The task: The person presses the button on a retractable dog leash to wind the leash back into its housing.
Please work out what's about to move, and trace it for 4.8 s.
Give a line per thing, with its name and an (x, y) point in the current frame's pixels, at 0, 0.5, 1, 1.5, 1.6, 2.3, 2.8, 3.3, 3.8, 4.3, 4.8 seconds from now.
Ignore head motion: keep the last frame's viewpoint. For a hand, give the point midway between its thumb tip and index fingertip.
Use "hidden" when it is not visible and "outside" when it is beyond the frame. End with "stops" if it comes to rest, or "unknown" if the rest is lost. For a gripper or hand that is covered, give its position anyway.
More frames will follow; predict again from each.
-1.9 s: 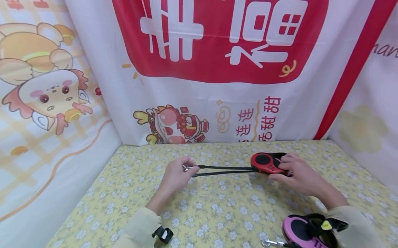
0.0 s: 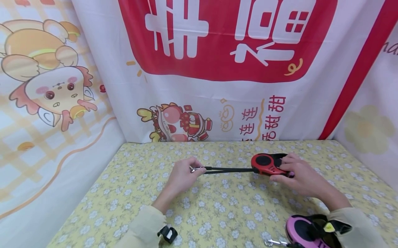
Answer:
red retractable dog leash: (269, 164) (268, 164) (268, 165) (267, 165) (267, 165) (267, 165) (265, 165) (265, 165) (264, 165) stops
left hand: (201, 168) (202, 169) (204, 170) (205, 171) (205, 172) (207, 173) (207, 172) (208, 172) (208, 173) (210, 175) (211, 175)

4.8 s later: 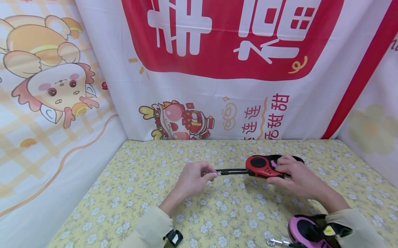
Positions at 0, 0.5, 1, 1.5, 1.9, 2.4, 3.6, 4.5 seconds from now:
red retractable dog leash: (264, 166) (262, 166) (260, 167) (259, 168) (259, 168) (264, 164) (297, 191) (298, 194)
left hand: (213, 174) (215, 175) (218, 177) (221, 178) (222, 178) (225, 177) (256, 193) (204, 166)
right hand: (266, 182) (265, 182) (264, 183) (261, 183) (261, 183) (267, 181) (301, 206) (290, 162)

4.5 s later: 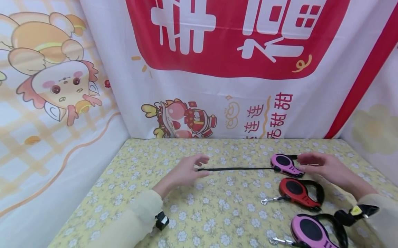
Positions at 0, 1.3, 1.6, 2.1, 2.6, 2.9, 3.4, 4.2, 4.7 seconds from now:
pink retractable dog leash: (287, 165) (294, 161) (297, 163) (304, 153) (302, 149) (302, 145) (301, 144) (298, 147) (296, 147)
left hand: (207, 165) (192, 170) (190, 163) (187, 148) (185, 148) (184, 147) (186, 147) (190, 149) (192, 150)
right hand: (294, 161) (289, 168) (289, 169) (295, 161) (295, 159) (296, 158) (293, 160) (288, 160) (287, 160)

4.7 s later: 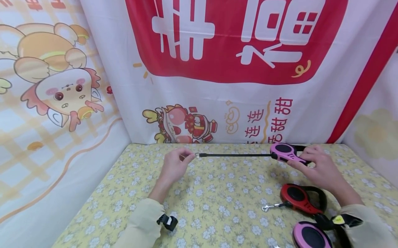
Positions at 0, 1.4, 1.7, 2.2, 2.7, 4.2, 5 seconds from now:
pink retractable dog leash: (289, 153) (285, 155) (284, 156) (283, 157) (282, 158) (279, 160) (278, 161)
left hand: (192, 155) (195, 157) (196, 157) (196, 158) (197, 159) (199, 161) (200, 161)
right hand: (287, 165) (282, 168) (281, 167) (281, 168) (280, 169) (277, 171) (277, 173)

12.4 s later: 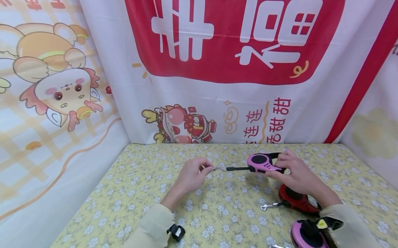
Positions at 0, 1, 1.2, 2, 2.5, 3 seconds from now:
left hand: (210, 168) (213, 169) (214, 170) (217, 172) stops

